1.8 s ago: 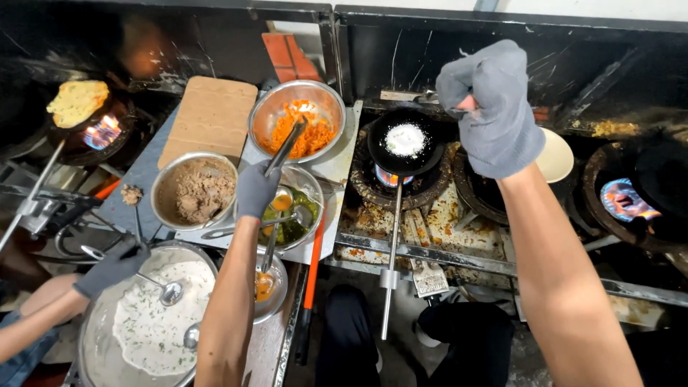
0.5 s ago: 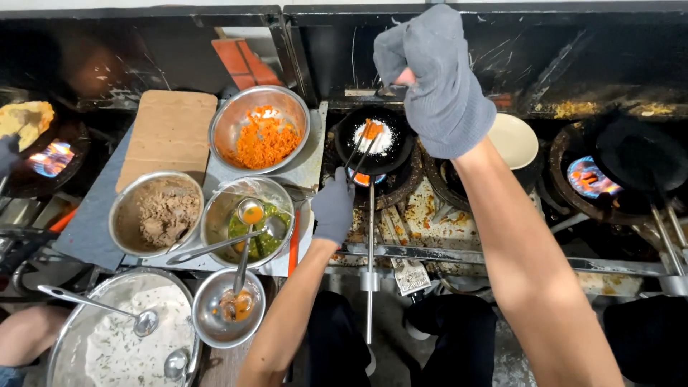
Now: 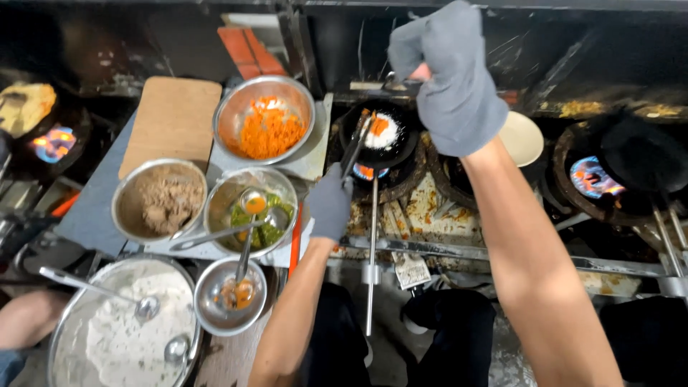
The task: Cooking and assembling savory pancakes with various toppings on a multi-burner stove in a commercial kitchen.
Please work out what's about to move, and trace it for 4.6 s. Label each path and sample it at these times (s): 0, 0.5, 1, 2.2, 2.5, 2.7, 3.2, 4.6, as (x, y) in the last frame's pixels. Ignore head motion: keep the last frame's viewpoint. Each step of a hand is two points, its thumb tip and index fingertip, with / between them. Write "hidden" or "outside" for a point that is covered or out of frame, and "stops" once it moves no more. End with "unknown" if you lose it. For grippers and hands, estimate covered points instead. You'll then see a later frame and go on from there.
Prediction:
black long-handled pancake press: (380, 138) (338, 190) (325, 209) (359, 175) (382, 164) (382, 152) (384, 146) (386, 147)
short steel tongs: (356, 147) (172, 330) (220, 349) (241, 275) (358, 163) (366, 151) (360, 154) (274, 142)
left hand: (348, 182)/(338, 173) outside/(165, 364) (218, 380)/(208, 373) (234, 325)/(220, 302) (349, 196)/(339, 183) (362, 178)/(353, 174) (351, 175)/(345, 172) (383, 328)/(385, 311)
right hand: (417, 60)/(412, 62) (400, 214)/(410, 226) (382, 266)/(400, 262) (415, 156)/(426, 163) (415, 113)/(417, 108) (398, 106)/(420, 116) (390, 115)/(419, 119) (374, 270)/(383, 278)

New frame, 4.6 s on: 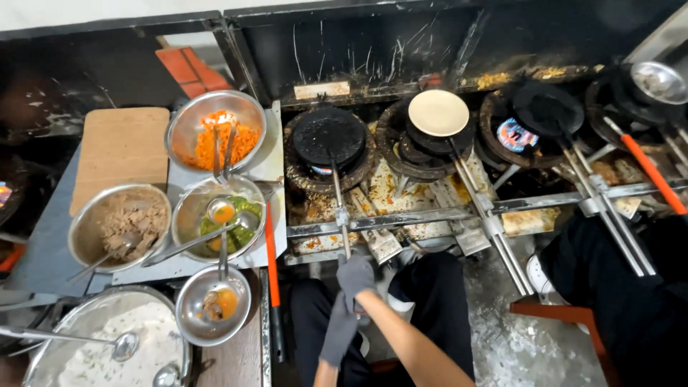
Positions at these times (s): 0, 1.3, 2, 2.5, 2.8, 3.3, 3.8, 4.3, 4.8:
left hand: (357, 304)/(356, 289) (351, 285)/(341, 271) (343, 301)/(356, 295) (323, 287)/(344, 280) (356, 293)/(357, 292) (356, 295)/(351, 286) (355, 294)/(351, 285) (357, 294)/(352, 287) (358, 293)/(354, 290)
right hand: (340, 255)/(350, 262) (322, 250)/(333, 258) (327, 272)/(346, 269) (324, 259)/(320, 264) (330, 271)/(333, 276) (334, 255)/(342, 258) (327, 264)/(340, 261) (334, 258)/(340, 260) (332, 257)/(336, 258)

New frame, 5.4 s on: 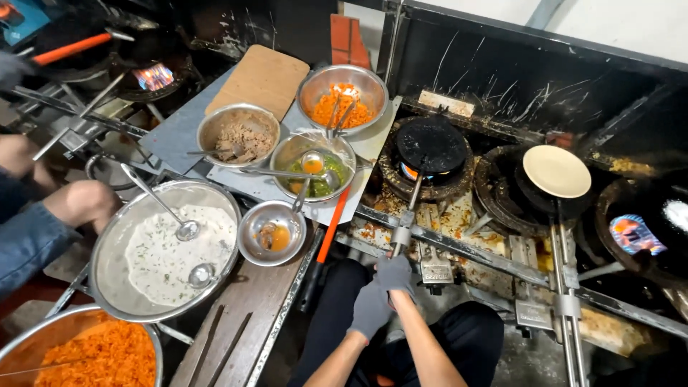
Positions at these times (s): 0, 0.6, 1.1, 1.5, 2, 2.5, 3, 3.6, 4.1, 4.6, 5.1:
right hand: (383, 254)/(384, 254) (380, 257)/(381, 257) (380, 257)/(380, 259) (380, 258)/(383, 258) (380, 259)/(384, 258) (380, 259)/(384, 259) (381, 259)/(383, 258) (428, 296)/(421, 292) (431, 290)/(428, 289) stops

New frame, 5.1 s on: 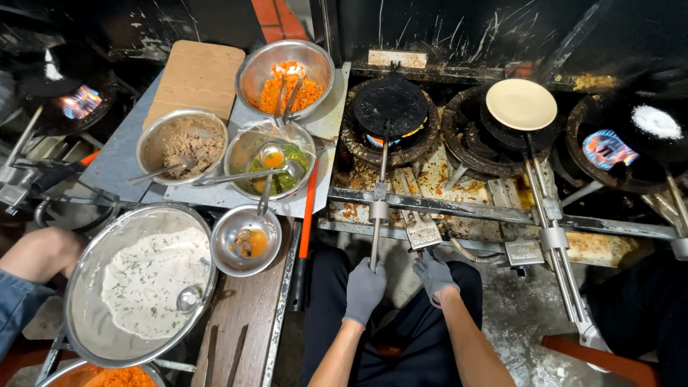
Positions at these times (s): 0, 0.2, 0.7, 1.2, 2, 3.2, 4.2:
right hand: (426, 250)/(419, 253) (427, 252)/(413, 264) (368, 226)/(391, 221) stops

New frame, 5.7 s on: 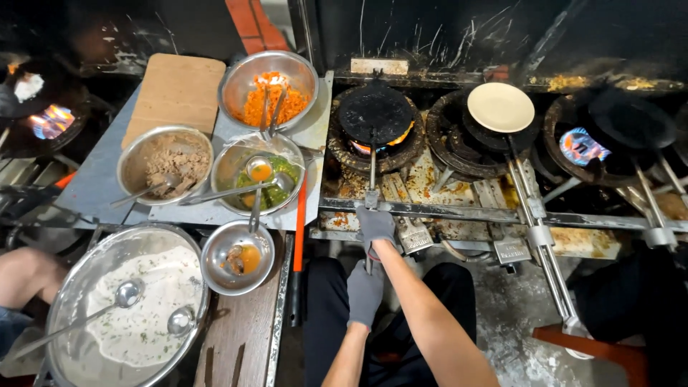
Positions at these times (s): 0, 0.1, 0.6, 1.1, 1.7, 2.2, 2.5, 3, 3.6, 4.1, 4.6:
orange-handled spatula: (300, 239) (300, 239) (300, 239) (300, 239) (300, 239) (302, 242) (319, 237) (348, 218) (343, 178) (356, 146) (364, 173)
pancake with orange topping: hidden hidden hidden hidden hidden hidden (371, 129) (371, 129) (372, 113) stops
left hand: (378, 261)/(373, 265) (378, 260)/(374, 269) (377, 267)/(373, 275) (380, 261)/(367, 247) (332, 281)/(323, 265) (310, 282)/(296, 282) (316, 295)/(305, 281) (341, 264)/(337, 243) (328, 197)/(329, 192) (351, 163)/(351, 164) (350, 206)/(358, 210)
right hand: (360, 207)/(365, 220) (361, 207)/(367, 220) (359, 228)/(360, 243) (364, 211)/(368, 221) (358, 240)/(365, 220) (355, 290)/(366, 290) (358, 260)/(365, 257) (358, 55)/(361, 52) (357, 46)/(357, 43) (356, 44)/(357, 41) (354, 39)/(354, 33)

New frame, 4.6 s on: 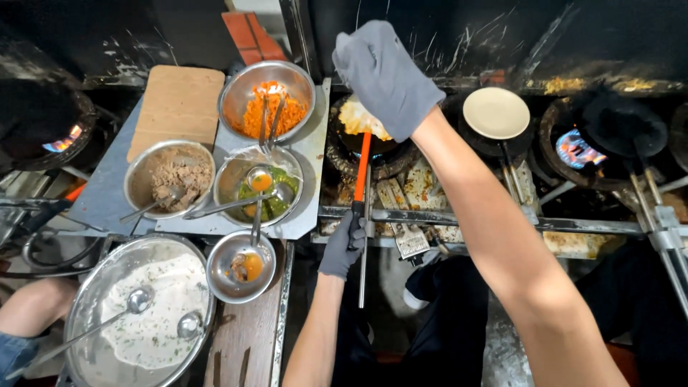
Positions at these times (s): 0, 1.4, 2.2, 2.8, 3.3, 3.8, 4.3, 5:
black long-handled pancake press: (368, 131) (368, 133) (370, 127) (368, 130) (351, 141) (371, 119) (354, 128) (349, 122)
orange-handled spatula: (361, 177) (364, 187) (322, 198) (297, 211) stops
clear plastic bag: hidden (641, 339) (641, 339) (641, 339) (458, 234) (230, 263) stops
left hand: (348, 212)/(356, 216) (358, 238)/(346, 219) (325, 247)/(312, 230) (519, 205)/(498, 173) (438, 244)/(437, 234) (210, 276)/(220, 269) (153, 203)/(145, 195) (223, 213)/(227, 200)
right hand: (344, 58)/(343, 52) (347, 23)/(353, 17) (372, 30)/(383, 36) (406, 40)/(426, 39) (467, 189)/(452, 176) (530, 196)/(525, 194) outside/(413, 42) outside/(392, 38)

